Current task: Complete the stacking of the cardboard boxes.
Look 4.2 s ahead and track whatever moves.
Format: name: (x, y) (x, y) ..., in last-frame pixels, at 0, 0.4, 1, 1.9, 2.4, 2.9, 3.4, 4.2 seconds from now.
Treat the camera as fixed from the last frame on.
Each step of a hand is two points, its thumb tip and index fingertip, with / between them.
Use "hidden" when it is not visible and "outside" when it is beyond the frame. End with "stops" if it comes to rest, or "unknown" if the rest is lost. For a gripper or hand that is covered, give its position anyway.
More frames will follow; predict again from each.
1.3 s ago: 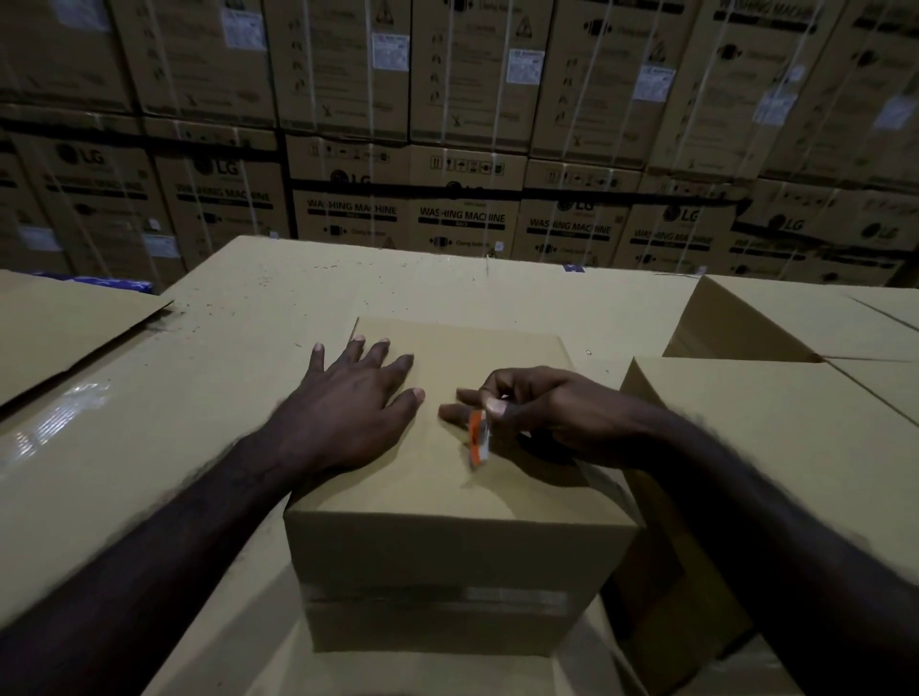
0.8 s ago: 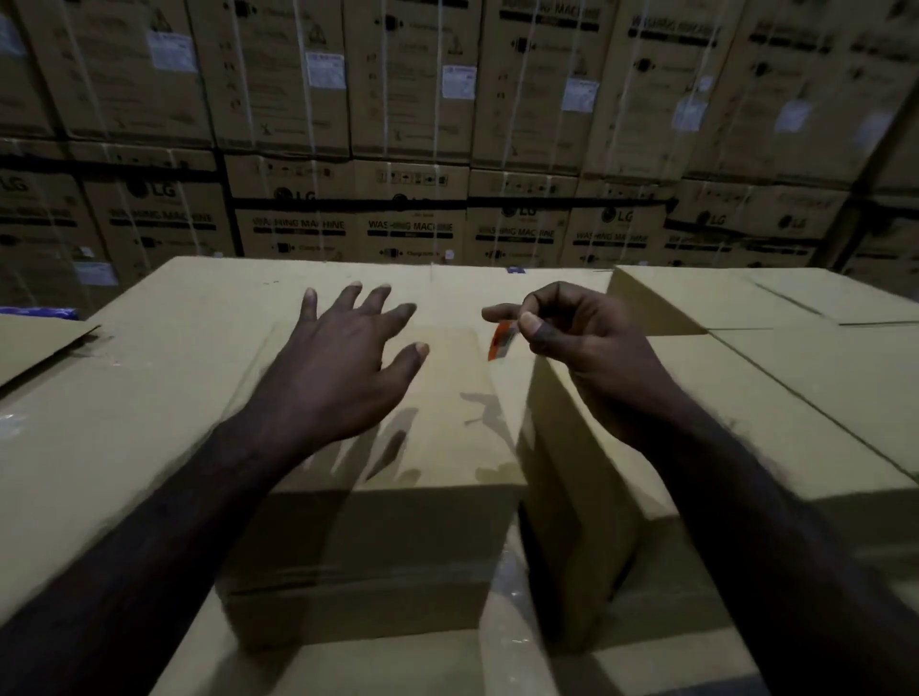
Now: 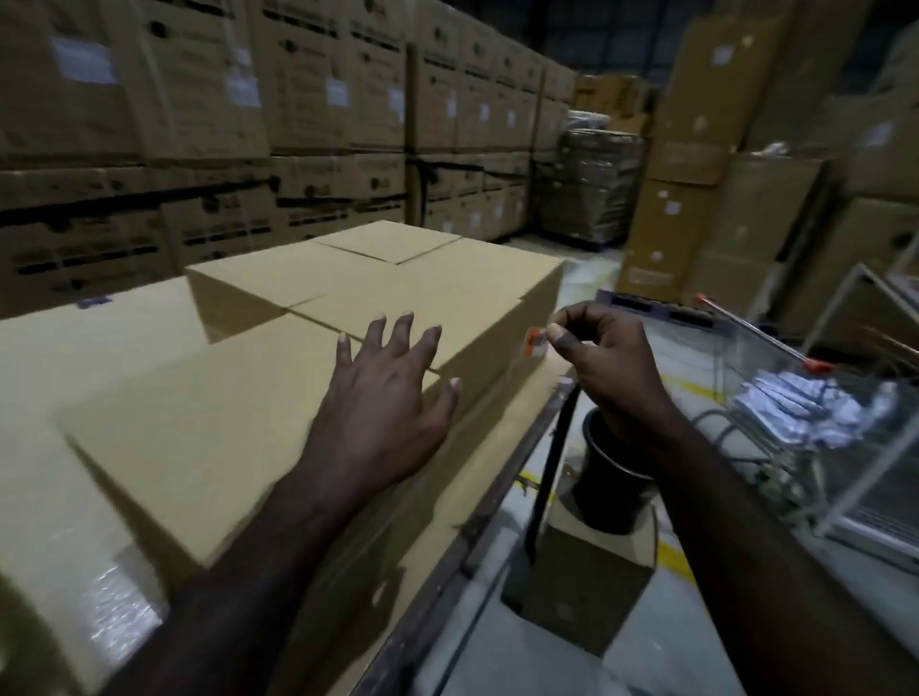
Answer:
small orange and white label: (534, 342) (653, 376) (656, 418) hidden hidden hidden hidden hidden
left hand: (457, 373)/(439, 313) (599, 381)/(582, 343) (646, 395)/(634, 374) (638, 392)/(627, 374) (638, 332)/(619, 295) (353, 422)/(271, 300) outside outside
right hand: (550, 327)/(548, 334) (659, 371)/(663, 373) (661, 419)/(659, 416) (648, 383)/(653, 388) (648, 297)/(638, 308) (391, 295)/(363, 306) outside outside

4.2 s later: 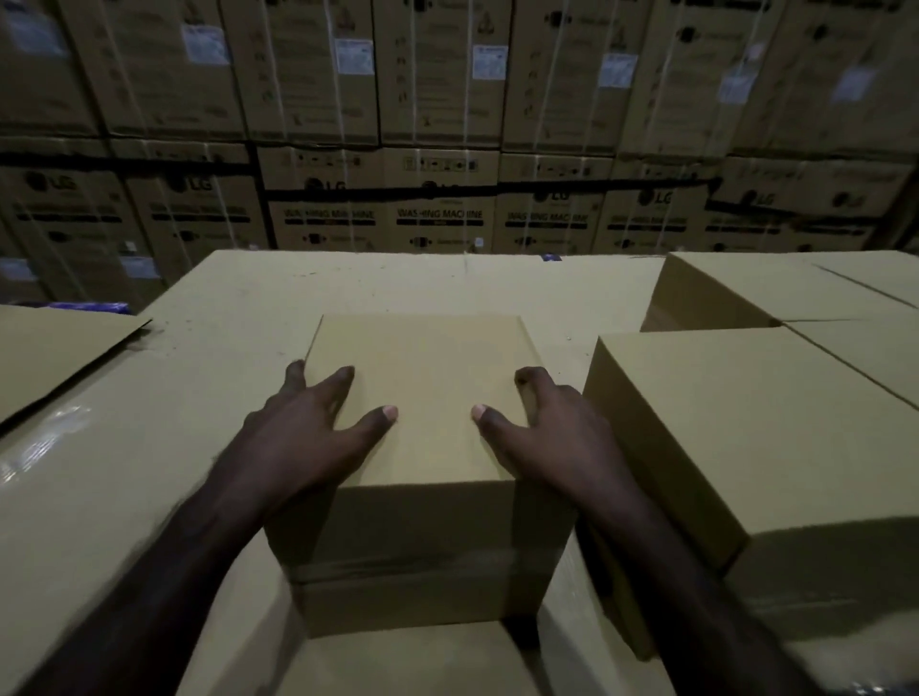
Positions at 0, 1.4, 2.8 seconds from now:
small plain cardboard box: (424, 459) (632, 283) (659, 294)
left hand: (393, 409)/(352, 357) (627, 252)/(580, 241) (642, 299)/(597, 278)
right hand: (477, 406)/(517, 366) (670, 260)/(673, 242) (709, 296)/(692, 293)

